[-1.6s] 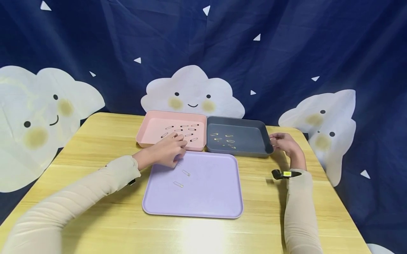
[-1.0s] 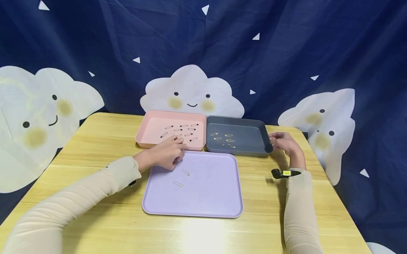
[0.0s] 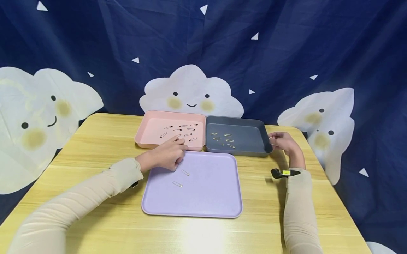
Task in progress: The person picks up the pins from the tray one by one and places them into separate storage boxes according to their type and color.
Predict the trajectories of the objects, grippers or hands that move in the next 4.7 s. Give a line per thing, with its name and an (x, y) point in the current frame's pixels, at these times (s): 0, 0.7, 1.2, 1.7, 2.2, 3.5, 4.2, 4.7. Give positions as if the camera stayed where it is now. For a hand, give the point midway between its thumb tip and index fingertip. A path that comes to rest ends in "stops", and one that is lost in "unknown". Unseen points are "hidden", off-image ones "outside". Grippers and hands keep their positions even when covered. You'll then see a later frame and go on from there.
gold safety pin: (180, 160) (192, 152) (217, 138) (243, 130) (253, 134) (249, 141) (247, 143) hidden
left hand: (174, 165) (188, 152) (211, 137) (236, 130) (247, 133) (246, 142) stops

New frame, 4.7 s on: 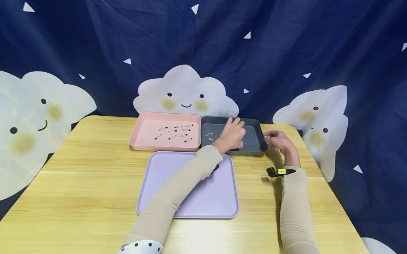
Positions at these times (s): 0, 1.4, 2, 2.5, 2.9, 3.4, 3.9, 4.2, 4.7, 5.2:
left hand: (241, 140) (205, 133) (186, 156) (179, 171) stops

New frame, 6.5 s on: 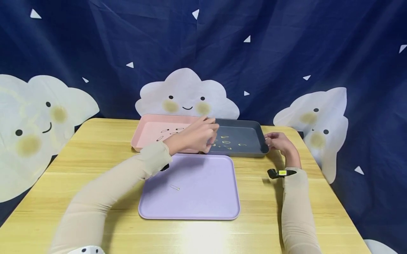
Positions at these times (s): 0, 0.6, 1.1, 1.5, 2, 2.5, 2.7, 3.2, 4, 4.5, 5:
gold safety pin: (212, 145) (235, 131) (245, 128) (247, 129) (245, 134) (243, 136) (244, 136) (242, 136) stops
left hand: (207, 145) (229, 130) (240, 128) (242, 130) (240, 134) (240, 137) (240, 138) (236, 132) (202, 144) (185, 170) (175, 187)

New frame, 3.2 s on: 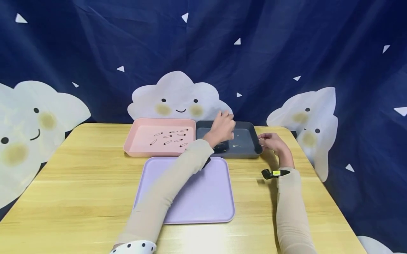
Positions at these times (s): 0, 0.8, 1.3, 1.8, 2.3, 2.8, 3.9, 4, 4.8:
gold safety pin: (168, 191) (168, 191) (168, 191) (168, 191) (168, 191) (171, 189) (176, 185) (177, 185) (195, 161)
left hand: (230, 133) (195, 146) (179, 173) (169, 190) (165, 193) (166, 191) (171, 188) (172, 187) (191, 162)

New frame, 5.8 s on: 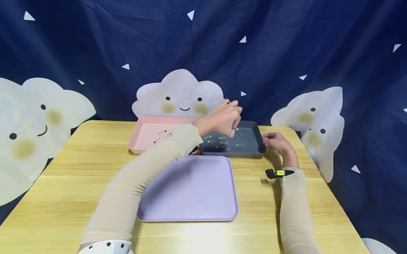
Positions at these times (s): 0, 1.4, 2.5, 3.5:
gold safety pin: (236, 129) (240, 134) (237, 138) hidden
left hand: (230, 129) (236, 135) (234, 140) (235, 136)

